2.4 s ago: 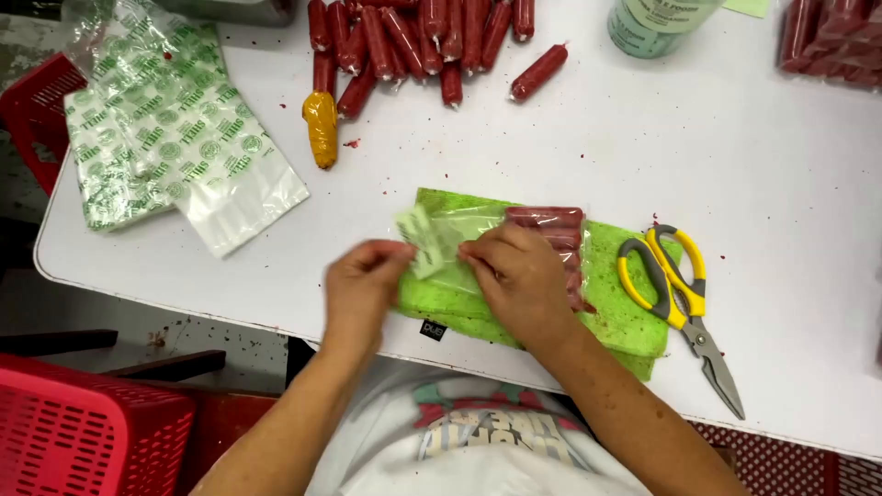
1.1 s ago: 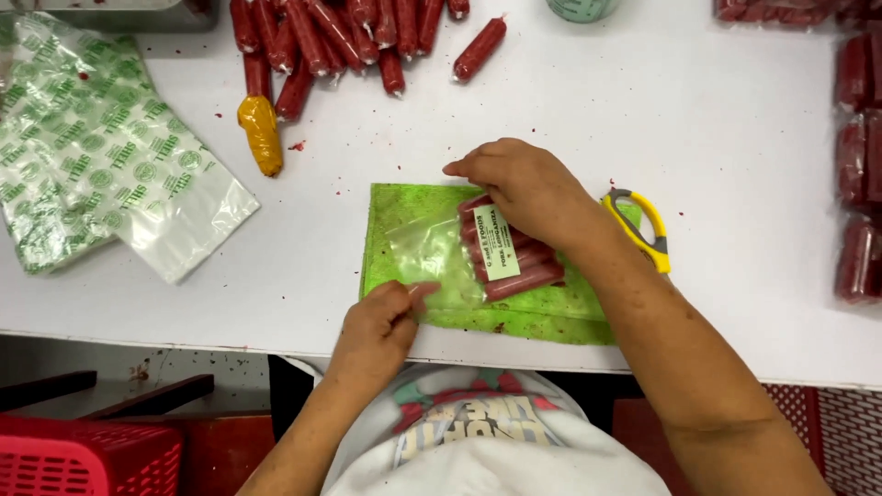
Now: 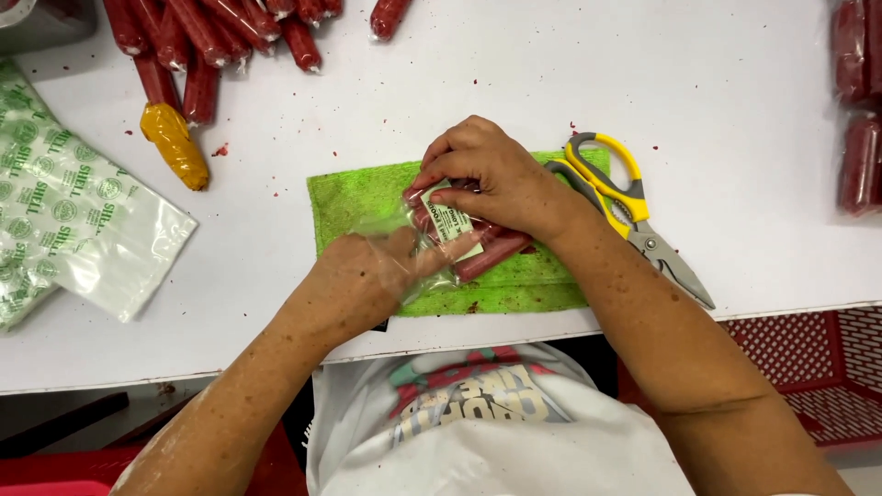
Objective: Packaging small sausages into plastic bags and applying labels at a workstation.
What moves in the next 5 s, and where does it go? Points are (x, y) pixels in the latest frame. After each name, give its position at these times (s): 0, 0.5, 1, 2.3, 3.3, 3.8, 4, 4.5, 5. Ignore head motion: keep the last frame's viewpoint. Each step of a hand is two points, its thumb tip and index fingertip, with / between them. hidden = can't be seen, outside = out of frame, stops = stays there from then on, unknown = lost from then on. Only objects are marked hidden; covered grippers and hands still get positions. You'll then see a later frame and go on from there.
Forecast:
clear bag of red sausages: (462, 231) (459, 231) (460, 230) (429, 271) (440, 262) (575, 120) (695, 4) outside outside
pale green paper label: (452, 223) (455, 223) (456, 221) (457, 262) (524, 176) (556, 135) outside outside outside
left hand: (411, 263)/(468, 231) (408, 268)/(455, 222) (397, 269)/(474, 247) (378, 339)/(382, 311) (416, 291)/(422, 237) (403, 255)/(408, 214) (405, 251)/(414, 217) (409, 250)/(414, 220) (139, 263)/(124, 247)
right hand: (426, 199)/(418, 187) (426, 200)/(416, 186) (425, 197)/(416, 185) (395, 222)/(389, 213) (450, 325)/(480, 160) (604, 110)/outside (700, 1)/outside (685, 15)/outside (349, 337)/(321, 328)

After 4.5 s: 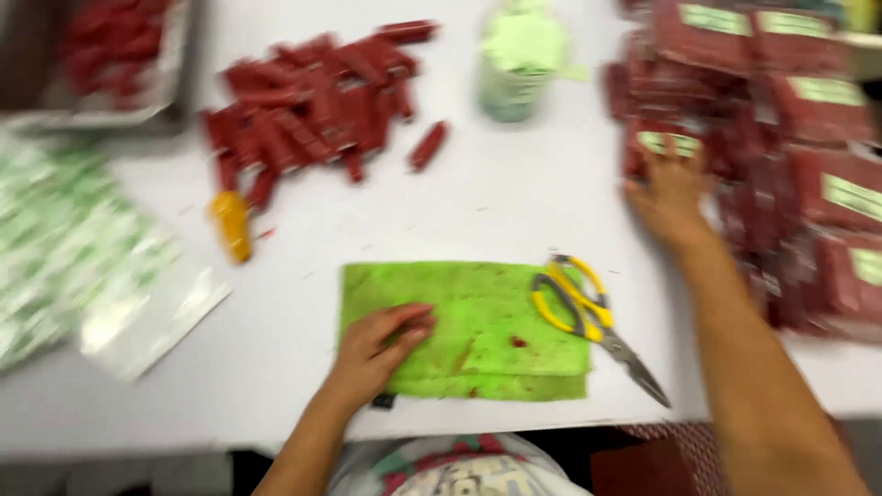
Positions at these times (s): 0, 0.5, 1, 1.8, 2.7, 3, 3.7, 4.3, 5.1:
clear plastic bag: hidden (164, 302) (343, 363) (448, 330) (477, 311) (484, 311) (514, 294) (510, 287) (490, 285)
small red sausage: hidden hidden hidden hidden (426, 313) (426, 313) (426, 313) (426, 313) (436, 423)
small red sausage: hidden hidden hidden hidden (383, 265) (390, 262) (413, 297) (413, 297) (424, 387)
small red sausage: hidden hidden hidden hidden (359, 247) (370, 251) (387, 251) (402, 293) (427, 375)
small red sausage: hidden hidden hidden hidden (328, 202) (328, 202) (328, 202) (337, 188) (402, 345)
left hand: (423, 336)/(429, 310) (160, 329)/(150, 312) (256, 428)/(301, 339) (347, 92)/(341, 87) (337, 262)/(349, 231) (367, 270)/(354, 231) (386, 268)/(382, 238) (314, 203)/(334, 169) (409, 426)/(430, 324)
right hand: (624, 187)/(636, 143) (366, 411)/(339, 401) (381, 378)/(397, 333) (429, 363)/(423, 306) (471, 381)/(469, 364) (482, 365)/(454, 364) (485, 367)/(475, 349) (483, 352)/(475, 341) (472, 375)/(454, 346)

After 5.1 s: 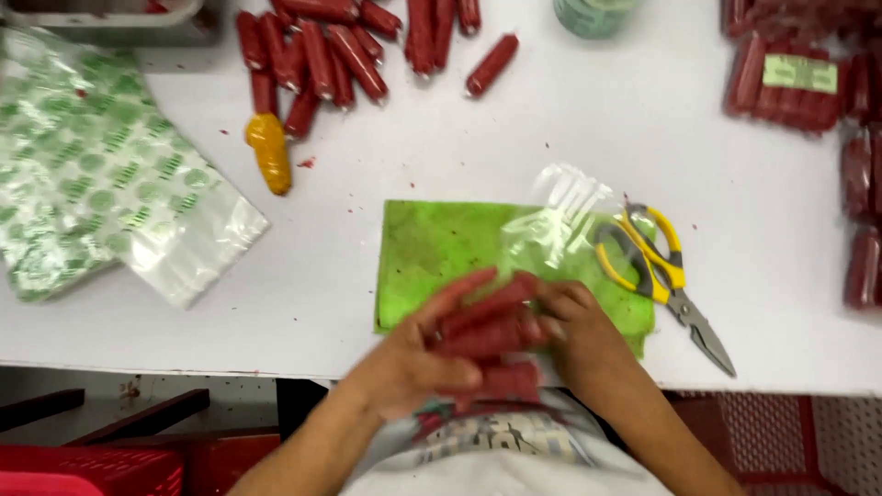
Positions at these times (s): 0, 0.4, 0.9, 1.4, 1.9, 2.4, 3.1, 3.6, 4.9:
clear plastic bag: (558, 234) (568, 254) (561, 248) (539, 241) (489, 251) (491, 260) (470, 278) (469, 276) (475, 267)
small red sausage: (489, 303) (492, 295) (508, 275) (522, 248) (511, 220) (501, 223) (468, 240) (468, 240) (476, 226)
small red sausage: (358, 65) (358, 65) (358, 65) (358, 65) (358, 65) (358, 65) (355, 54) (361, 248) (476, 275)
left hand: (473, 383)/(497, 274) (493, 346)/(498, 288) (517, 321)/(492, 276) (492, 341)/(506, 246) (491, 304)/(496, 233) (516, 287)/(501, 273) (416, 99)/(402, 120) (347, 258)/(337, 244) (428, 317)/(424, 318)
right hand: (529, 328)/(510, 296) (551, 332)/(527, 269) (516, 334)/(488, 280) (515, 334)/(494, 260) (549, 263)/(549, 226) (535, 242)/(544, 217) (508, 252)/(506, 225) (514, 252)/(505, 217) (594, 215)/(556, 169)

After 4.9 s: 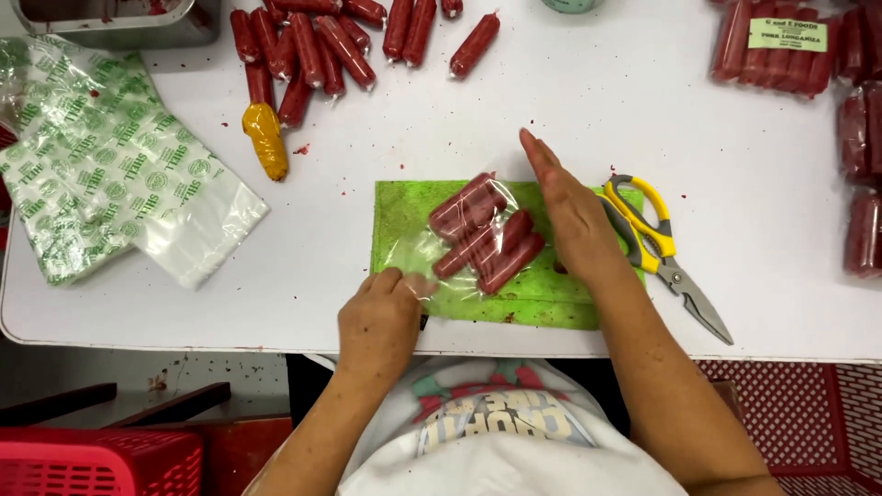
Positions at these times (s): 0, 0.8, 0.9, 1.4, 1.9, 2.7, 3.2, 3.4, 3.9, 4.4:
clear plastic bag: (466, 245) (488, 227) (486, 221) (492, 234) (484, 241) (458, 248) (482, 232) (474, 242) (481, 256) (481, 256)
small red sausage: (460, 201) (470, 195) (469, 188) (452, 226) (447, 211) (462, 212) (483, 213) (491, 214) (511, 216) (511, 216)
small red sausage: (464, 252) hidden hidden hidden (487, 221) hidden hidden hidden (509, 256) (509, 256)
left hand: (417, 290)/(412, 291) (450, 275)/(426, 227) (454, 252)/(429, 230) (464, 323)/(451, 326) (455, 281)/(470, 255) (382, 269)/(377, 249) (497, 283)/(426, 177) (431, 289)/(373, 205) (361, 293)/(337, 271) (363, 305)/(357, 283)
right hand: (556, 172)/(525, 135) (480, 258)/(474, 196) (481, 247)/(473, 207) (456, 280)/(448, 259) (518, 313)/(513, 300) (468, 271)/(451, 266) (459, 294)/(446, 219) (456, 299)/(459, 217) outside outside

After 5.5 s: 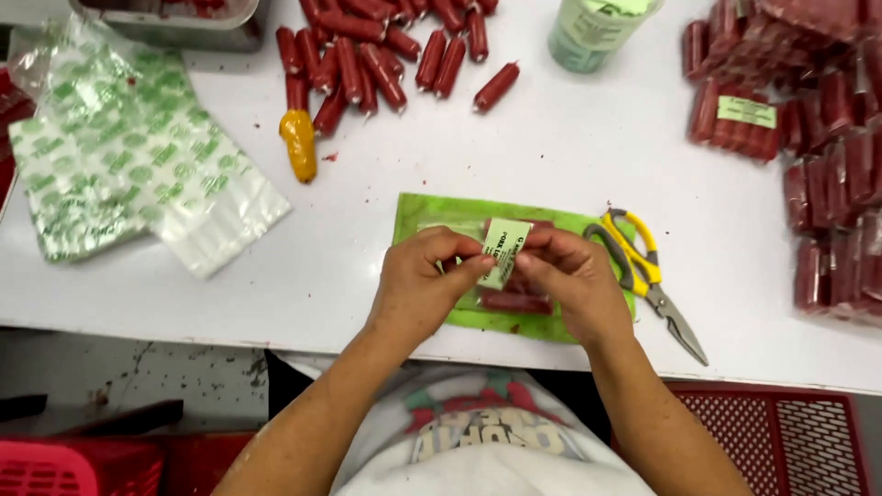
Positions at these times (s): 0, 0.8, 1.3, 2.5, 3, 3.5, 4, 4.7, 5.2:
clear plastic bag: (503, 276) (493, 272) (510, 270) (518, 280) (504, 287) (767, 110) (748, 113) stops
pale green paper label: (503, 254) (466, 274) (500, 262) hidden hidden (771, 96) stops
clear plastic bag: hidden hidden hidden hidden hidden hidden hidden (329, 261) (527, 253)
left hand: (488, 262)/(480, 251) (462, 276)/(453, 269) (492, 264)/(490, 258) (475, 277)/(424, 212) (477, 309)/(481, 271) (474, 296)/(483, 268) (467, 293)/(482, 270) (322, 302)/(340, 288) (496, 251)/(474, 274)
right hand: (518, 260)/(516, 245) (506, 333)/(511, 224) (501, 324)/(492, 234) (557, 257)/(574, 200) (519, 307)/(545, 219) (803, 85)/outside (691, 93)/(674, 119) (358, 338)/(325, 254) (540, 235)/(606, 161)

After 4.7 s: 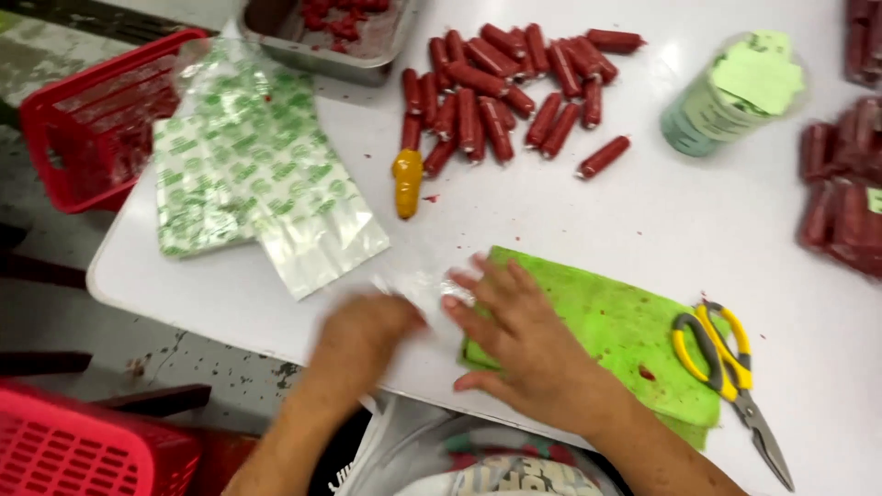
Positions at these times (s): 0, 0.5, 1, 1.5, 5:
clear plastic bag: (427, 300) (617, 327) (608, 336) (607, 334) (552, 306)
left hand: (405, 336)/(422, 324) (585, 318)/(558, 337) (569, 141)/(587, 108) (598, 171)/(624, 146) (536, 358)/(549, 291)
right hand: (452, 387)/(444, 302) (641, 315)/(726, 255) (563, 382)/(566, 348) (565, 374)/(563, 370) (613, 292)/(605, 267)

